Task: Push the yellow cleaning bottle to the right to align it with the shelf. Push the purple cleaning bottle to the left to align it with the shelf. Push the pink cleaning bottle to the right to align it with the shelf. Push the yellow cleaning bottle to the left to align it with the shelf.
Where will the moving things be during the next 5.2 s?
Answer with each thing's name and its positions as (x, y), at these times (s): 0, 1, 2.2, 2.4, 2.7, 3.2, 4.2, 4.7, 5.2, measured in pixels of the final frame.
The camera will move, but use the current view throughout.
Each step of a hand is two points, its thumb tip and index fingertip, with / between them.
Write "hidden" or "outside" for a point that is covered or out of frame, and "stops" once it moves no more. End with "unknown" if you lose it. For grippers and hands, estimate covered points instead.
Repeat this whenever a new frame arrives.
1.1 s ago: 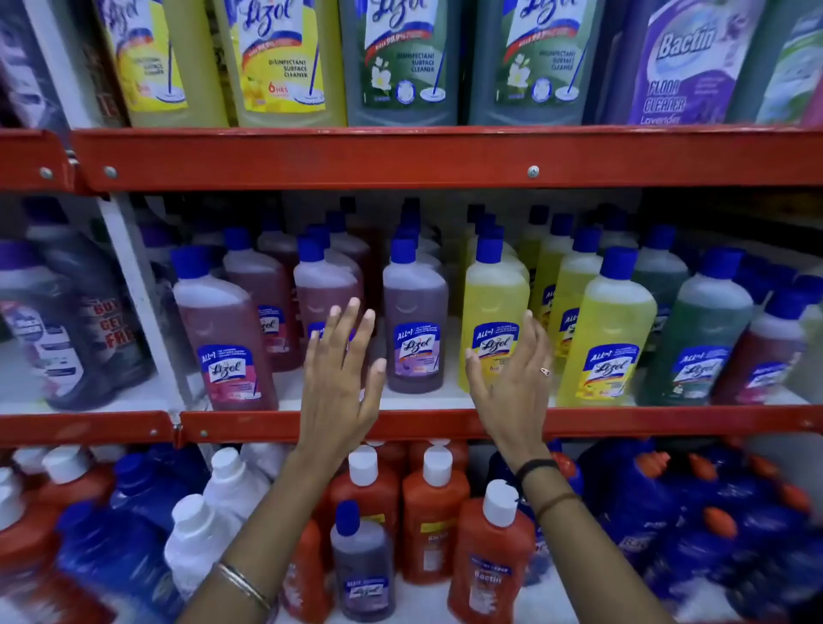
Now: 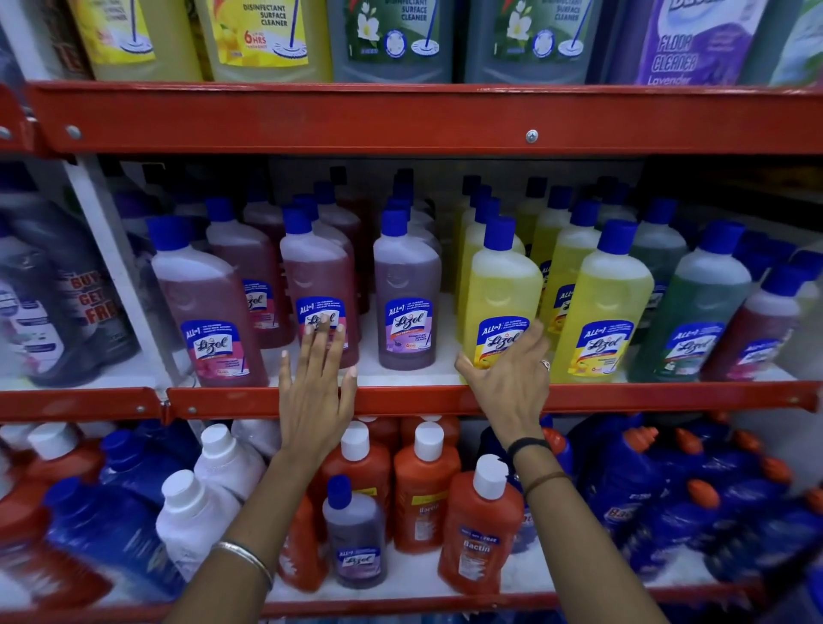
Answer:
pink Lizol bottle with blue cap: (320, 292) (320, 292) (317, 291) (323, 290) (319, 298) (311, 310) stops
left hand: (349, 372)/(339, 326) (336, 394)/(325, 351) (282, 431)/(266, 380) (282, 433)/(267, 381) (284, 433)/(265, 380) (282, 428)/(261, 375) (367, 394)/(363, 344) (392, 400)/(374, 338) (476, 390)/(466, 336)
right hand: (460, 356)/(535, 324) (372, 334)/(441, 306) (286, 340)/(358, 302) (285, 330)/(364, 300) (285, 347)/(361, 312) (276, 354)/(357, 329) (434, 352)/(449, 325) (458, 342)/(440, 324) (559, 345)/(545, 321)

